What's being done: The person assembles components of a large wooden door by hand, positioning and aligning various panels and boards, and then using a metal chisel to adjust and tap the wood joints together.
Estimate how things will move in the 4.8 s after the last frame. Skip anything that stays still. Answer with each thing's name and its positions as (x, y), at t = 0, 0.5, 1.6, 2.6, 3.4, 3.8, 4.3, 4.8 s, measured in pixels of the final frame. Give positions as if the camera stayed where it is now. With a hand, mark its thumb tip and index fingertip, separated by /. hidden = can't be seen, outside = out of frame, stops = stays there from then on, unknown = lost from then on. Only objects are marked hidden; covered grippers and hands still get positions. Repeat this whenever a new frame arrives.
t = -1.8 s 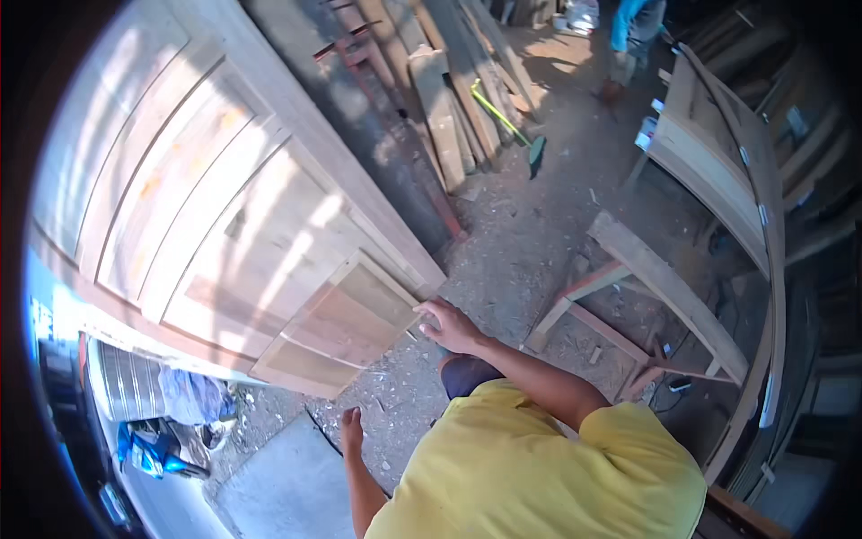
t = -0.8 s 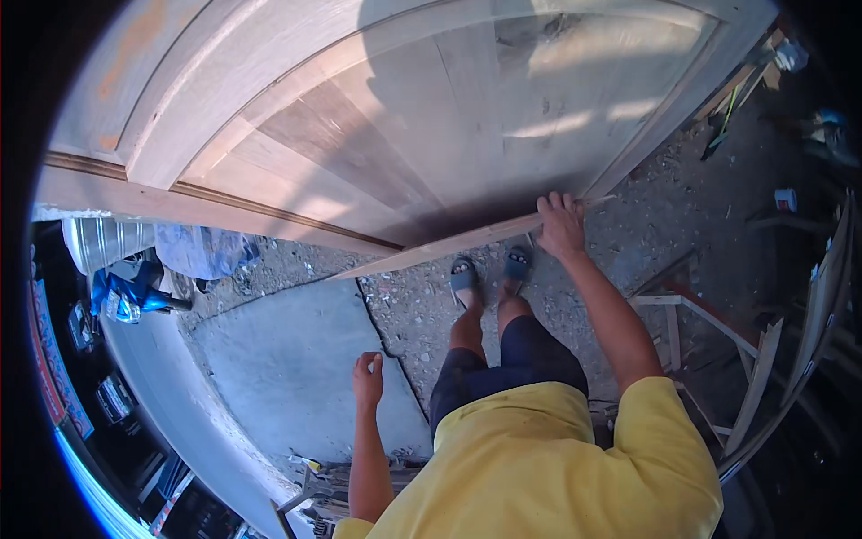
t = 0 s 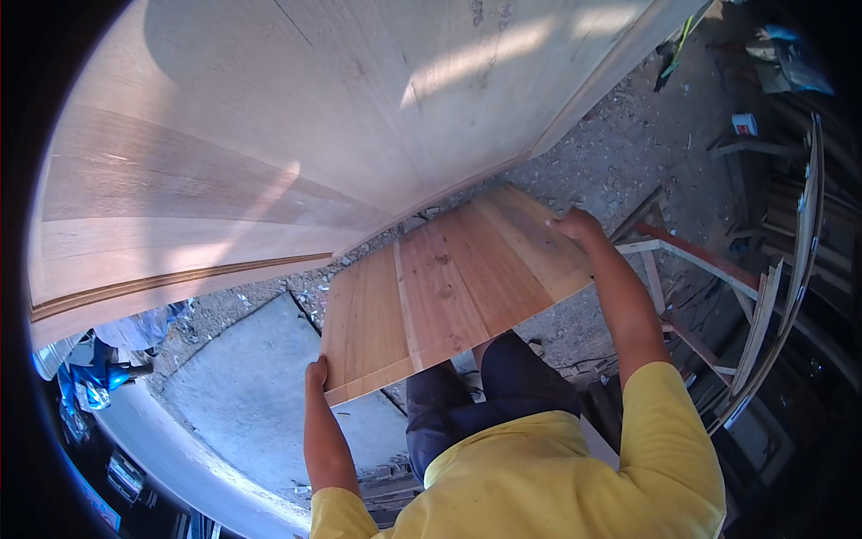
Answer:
wide multi-plank wooden panel: (442, 290) (453, 304) (676, 379) (705, 327) (713, 319) (709, 319) (714, 319) (685, 301)
left hand: (324, 352)/(320, 366) (312, 350)/(304, 367) (761, 298)/(752, 278) (775, 261)/(771, 249) (781, 258)/(762, 250) (775, 253)/(756, 247) (779, 255)/(764, 248) (792, 239)/(787, 228)
right hand: (546, 226)/(566, 217) (577, 276)/(592, 282) (584, 491)/(570, 483) (658, 415)/(639, 413) (682, 411)/(664, 407) (671, 410)/(650, 414) (683, 407)/(656, 423) (673, 410)/(657, 408)

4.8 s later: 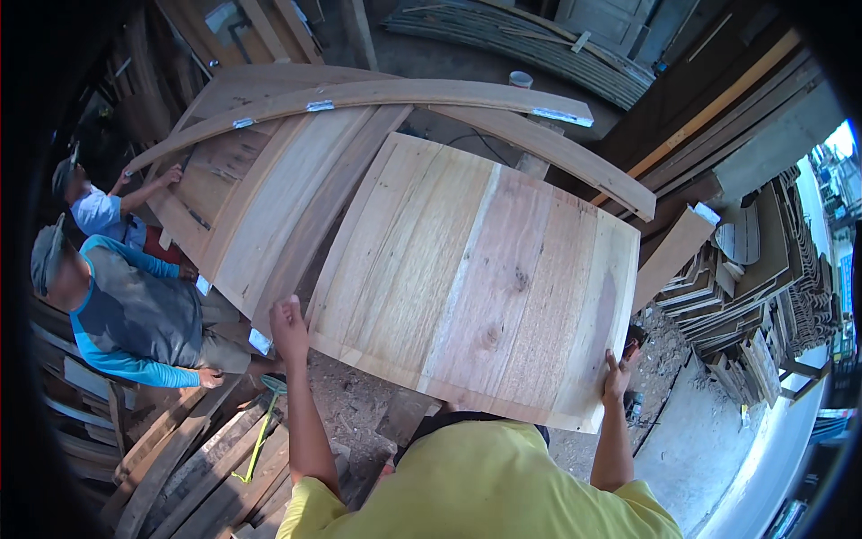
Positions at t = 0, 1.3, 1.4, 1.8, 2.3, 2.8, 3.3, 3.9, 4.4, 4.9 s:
wide multi-plank wooden panel: (474, 276) (438, 355) (439, 349) (442, 332) (445, 296) (437, 271) (440, 266) (444, 259) stops
left hand: (303, 300)/(298, 303) (356, 468)/(367, 471) (357, 471)/(370, 470) (347, 465)/(355, 465) (330, 418)/(334, 413) (328, 411)/(335, 419) (333, 406)/(341, 420) (331, 402)/(340, 413) (329, 406)/(337, 405) (328, 409)/(336, 407)
right hand: (611, 353)/(611, 356) (558, 246)/(569, 246) (557, 249)/(570, 242) (590, 308)/(590, 309) (577, 256)/(578, 256) (562, 225)/(565, 228) (564, 220)/(565, 223) (564, 219)/(564, 222) (566, 224)/(567, 228) (570, 224)/(570, 225)

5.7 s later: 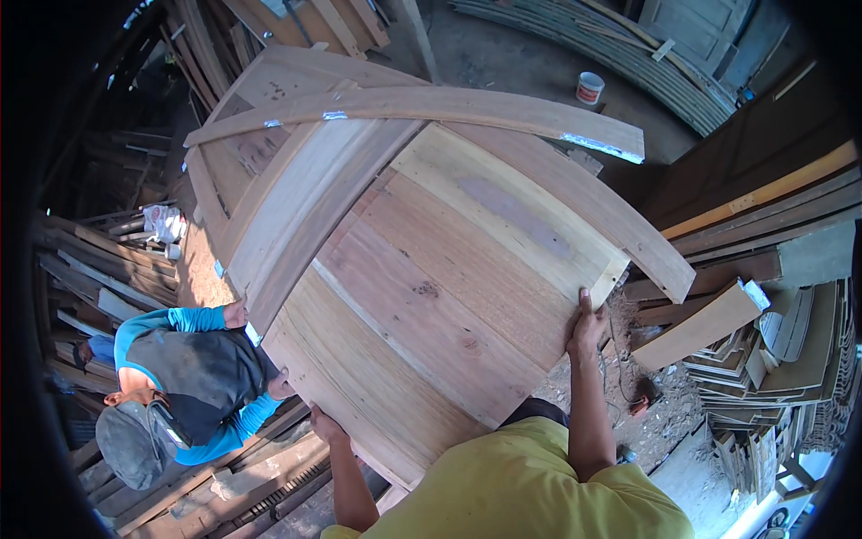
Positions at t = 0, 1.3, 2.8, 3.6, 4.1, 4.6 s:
left hand: (311, 404)/(320, 398) (322, 396)/(331, 400) (313, 399)/(323, 389) (317, 395)/(324, 390) (319, 385)/(325, 388) (370, 466)/(365, 468)
right hand: (583, 289)/(587, 286) (591, 276)/(595, 270) (645, 300)/(620, 297) (617, 273)/(602, 263) (617, 265)/(594, 253) (619, 288)/(590, 285)

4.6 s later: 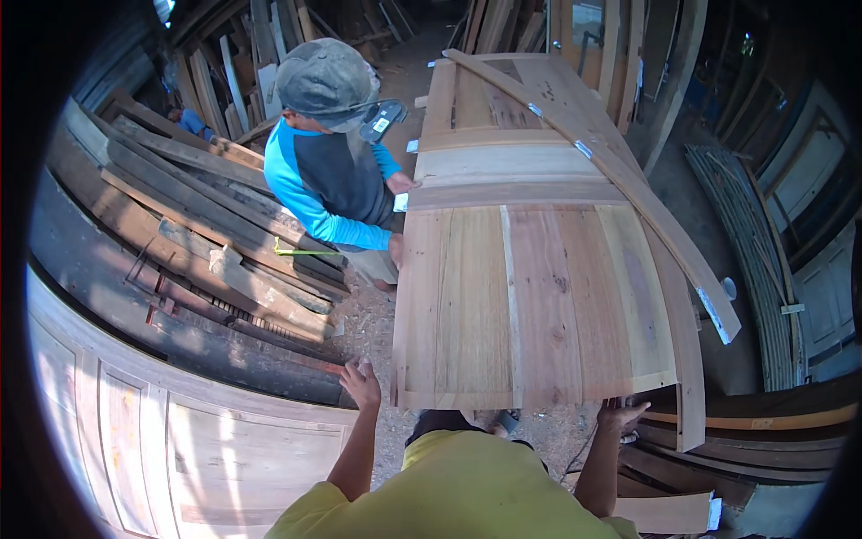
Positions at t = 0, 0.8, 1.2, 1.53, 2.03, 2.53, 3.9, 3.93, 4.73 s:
wooden rail board with white-glued tenon: (663, 515) (663, 515) (663, 515) (663, 515) (663, 515) (663, 515) (643, 507) (643, 509) (666, 517)
left hand: (372, 359)/(362, 357) (341, 496)/(343, 504) (356, 521)/(358, 526) (369, 519)/(370, 522) (376, 495)/(372, 497) (428, 474)/(423, 472) (461, 480)/(452, 476) (458, 480)/(448, 475) (621, 509)/(633, 470)
right hand: (652, 405)/(630, 394) (531, 528)/(536, 530) (520, 509)/(528, 505) (516, 530)/(522, 526) outside (653, 516)/(656, 521) (652, 521)/(667, 516) (652, 523)/(668, 518) (690, 531)/(709, 515)

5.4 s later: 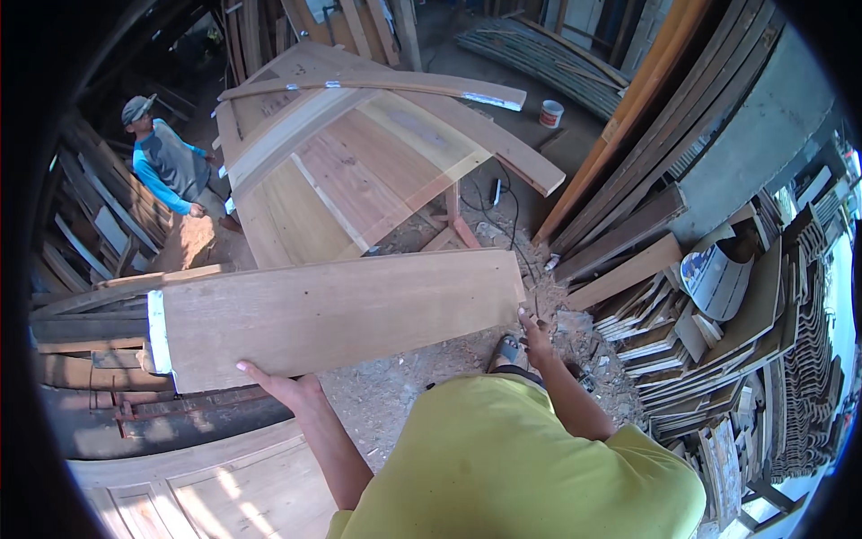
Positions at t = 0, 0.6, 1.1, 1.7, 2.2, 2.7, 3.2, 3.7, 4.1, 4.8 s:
wooden rail board with white-glued tenon: (343, 318) (403, 311) (417, 296) (418, 297) (425, 281) (427, 282) (435, 283) (431, 282) (427, 278) (430, 286)
left hand: (239, 367)/(253, 341) (317, 399)/(328, 375) (332, 361)/(345, 337) (334, 359)/(350, 337) (339, 359)/(354, 339) (338, 367)/(351, 349) (352, 379)/(360, 362) (354, 363)/(361, 347) (351, 355)/(359, 341) (372, 339)/(378, 331)
right hand: (518, 313)/(531, 320) (513, 246)/(514, 239) (533, 224)/(524, 219) (531, 220)/(525, 219) (524, 208)/(524, 201) (522, 207)/(522, 202) (525, 205)/(525, 201) (523, 203)/(524, 198) (522, 200)/(523, 195) (536, 191)/(529, 193)

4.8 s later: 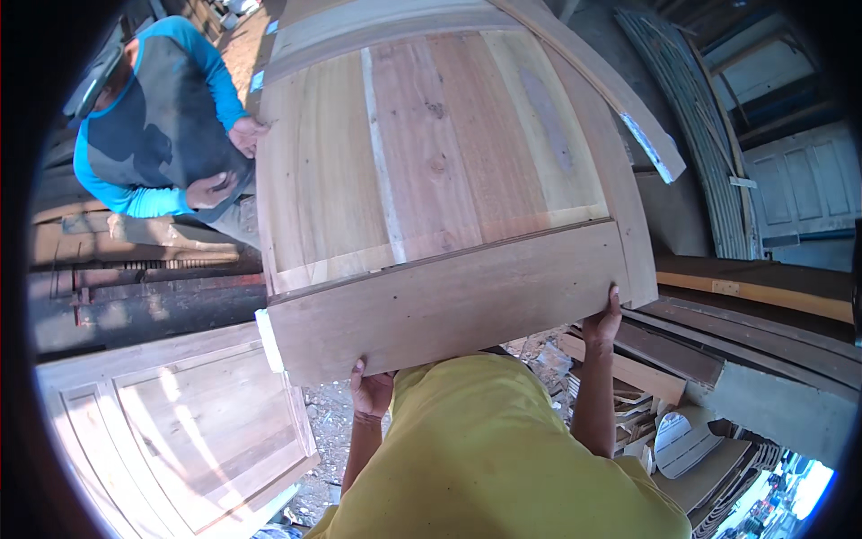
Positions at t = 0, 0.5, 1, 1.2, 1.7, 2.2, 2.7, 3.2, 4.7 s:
wooden rail board with white-glued tenon: (447, 300) (439, 305) (434, 303) (434, 305) (430, 301) (433, 298) (458, 292) (442, 287) (437, 284)
left hand: (360, 361)/(370, 346) (363, 356)/(378, 336) (359, 355)/(368, 336) (359, 355)/(366, 336) (335, 357)/(355, 334) (298, 359)/(308, 331) (288, 353)/(306, 335) (292, 357)/(308, 339) (296, 345)/(309, 332)
right hand: (616, 288)/(607, 276) (622, 284)/(610, 273) (621, 285)/(607, 273) (622, 287)/(608, 274) (624, 284)/(610, 274) (622, 285)/(605, 271) (629, 317)/(607, 290) (642, 249)/(647, 264) (660, 235)/(628, 244)

